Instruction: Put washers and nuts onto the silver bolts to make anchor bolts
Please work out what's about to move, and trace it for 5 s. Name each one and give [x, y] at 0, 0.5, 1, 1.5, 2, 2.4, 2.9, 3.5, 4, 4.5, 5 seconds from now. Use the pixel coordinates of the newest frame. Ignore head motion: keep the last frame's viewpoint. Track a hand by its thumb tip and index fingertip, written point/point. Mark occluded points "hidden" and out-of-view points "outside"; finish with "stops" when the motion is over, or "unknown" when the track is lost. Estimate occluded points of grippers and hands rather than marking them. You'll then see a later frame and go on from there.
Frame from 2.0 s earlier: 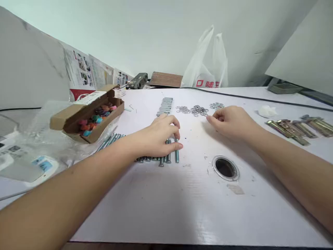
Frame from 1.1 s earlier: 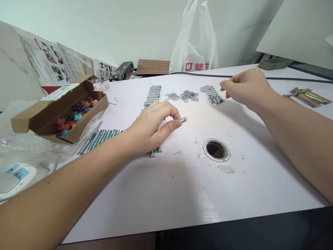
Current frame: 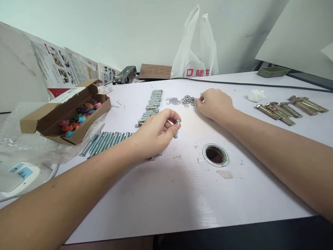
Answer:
silver bolt: [177, 129] [176, 129] [167, 114] [167, 116] [174, 124] [177, 125] [167, 116] [154, 96] [133, 85] [158, 105] [170, 121]
silver bolt: [159, 153] [159, 153] [160, 148] [168, 146] [189, 131] [187, 114] [177, 135] [162, 152] stops
silver anchor sleeve: hidden hidden hidden hidden hidden hidden hidden hidden [146, 129] [177, 80] [169, 98]
left hand: [181, 127]/[179, 125] [179, 128]/[180, 125] [168, 113]/[169, 109] [169, 116]/[169, 111] [175, 124]/[176, 122] [178, 126]/[178, 124] [168, 115]/[168, 111] [154, 96]/[153, 96] [133, 86]/[137, 82] [158, 102]/[160, 99] [170, 120]/[173, 119]
right hand: [198, 100]/[203, 105] [198, 100]/[206, 111] [157, 160]/[164, 153] [167, 163]/[178, 160] [198, 123]/[193, 123] [193, 100]/[192, 106] [179, 141]/[177, 141] [160, 128]/[165, 134] [140, 129]/[152, 128] [178, 86]/[183, 95] [174, 100]/[171, 102]

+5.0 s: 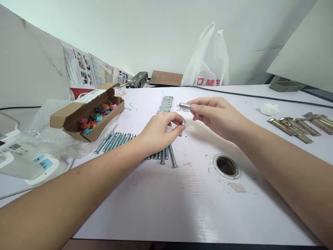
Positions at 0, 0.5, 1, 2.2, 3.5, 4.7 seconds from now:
silver bolt: [182, 128] [181, 129] [184, 128] [192, 136] [183, 128] [183, 129]
silver anchor sleeve: [185, 106] [186, 118] [186, 120] [192, 136] hidden [183, 130]
left hand: [183, 127]/[185, 126] [183, 126]/[184, 127] [181, 128]/[187, 125] [187, 136]/[193, 136] [187, 128]/[188, 129] [187, 118]/[185, 112]
right hand: [189, 108]/[185, 109] [181, 112]/[184, 120] [177, 117]/[184, 124] [195, 118]/[208, 121] [183, 123]/[183, 126] [184, 143]/[194, 144]

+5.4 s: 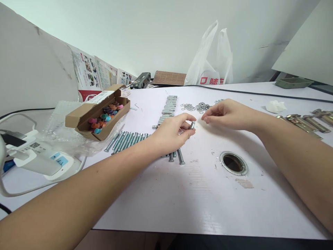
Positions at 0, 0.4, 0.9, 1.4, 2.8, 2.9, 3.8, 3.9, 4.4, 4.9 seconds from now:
flat silver washer: hidden [199, 111] [198, 107] [189, 121] [189, 124] stops
left hand: [194, 131]/[197, 123] [191, 134]/[191, 134] [191, 132]/[190, 132] stops
right hand: [206, 122]/[203, 124] [201, 113]/[202, 114] [197, 108]/[211, 114] [188, 116]/[202, 125] [187, 114]/[185, 120] [188, 113]/[187, 119] [193, 117]/[195, 121] [189, 124]/[188, 126] [190, 118]/[191, 125] [197, 125]/[198, 123]

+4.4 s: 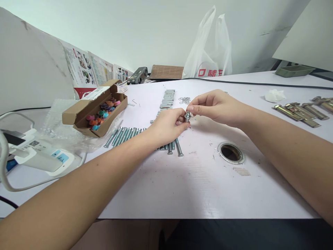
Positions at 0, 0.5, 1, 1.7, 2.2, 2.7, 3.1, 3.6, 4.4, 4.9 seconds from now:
thin spring washer: hidden [194, 116] [188, 107] [185, 116] [187, 115] [187, 116] [186, 115] [187, 115] hidden hidden
silver hex nut: hidden hidden hidden hidden hidden [226, 105] [221, 107] [211, 109] [185, 113] [186, 113]
left hand: [190, 124]/[188, 125] [189, 125]/[187, 125] [189, 124]/[187, 124] [189, 124]/[188, 124] [188, 124]/[194, 111] [189, 124]/[190, 123] [189, 125]/[188, 124] [189, 125]/[187, 125] stops
right hand: [187, 110]/[189, 117] [195, 118]/[197, 116] [187, 105]/[200, 114] [184, 110]/[190, 119] [215, 107]/[219, 107] [225, 104]/[230, 105] [221, 107]/[227, 108] unknown

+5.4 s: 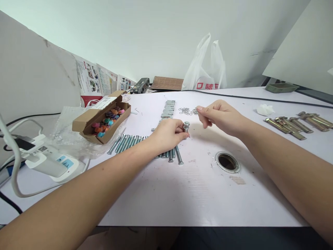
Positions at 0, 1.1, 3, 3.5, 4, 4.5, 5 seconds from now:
silver bolt: [186, 128] [187, 129] [271, 123] stops
silver bolt: [178, 155] [178, 155] [178, 155] [178, 155] [184, 154] [185, 128] [186, 131]
silver anchor sleeve: [186, 131] [186, 131] [272, 124] stops
silver hex nut: [186, 124] [187, 125] hidden hidden [265, 119] stops
left hand: [189, 135]/[185, 136] [191, 136]/[184, 137] [188, 134]/[190, 134] [174, 126]/[180, 123] [170, 124]/[178, 116] [188, 124]/[186, 131] [193, 129]/[191, 132]
right hand: [195, 109]/[207, 127] [193, 109]/[191, 126] [246, 114]/[254, 113] [204, 120]/[209, 122] [184, 155]/[194, 161] [192, 133]/[196, 136] [206, 117]/[211, 119]

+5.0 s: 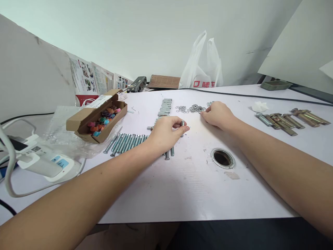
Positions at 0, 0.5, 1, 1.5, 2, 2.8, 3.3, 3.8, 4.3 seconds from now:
flat silver washer: [201, 113] [190, 112] [182, 123] [183, 127] [182, 127] [183, 127] [183, 126] hidden hidden
left hand: [189, 127]/[187, 129] [188, 133]/[183, 137] [188, 133]/[183, 137] [187, 134]/[180, 137] [187, 135]/[185, 130] [184, 135]/[184, 135] [183, 132]/[186, 126] [188, 121]/[185, 114] [157, 104]/[154, 102]
right hand: [202, 115]/[207, 117] [188, 112]/[205, 115] [181, 120]/[198, 126] [190, 116]/[188, 113] [190, 117]/[189, 118] [189, 117]/[190, 119] [189, 114]/[190, 114] [185, 137]/[192, 138] [178, 134]/[189, 138]

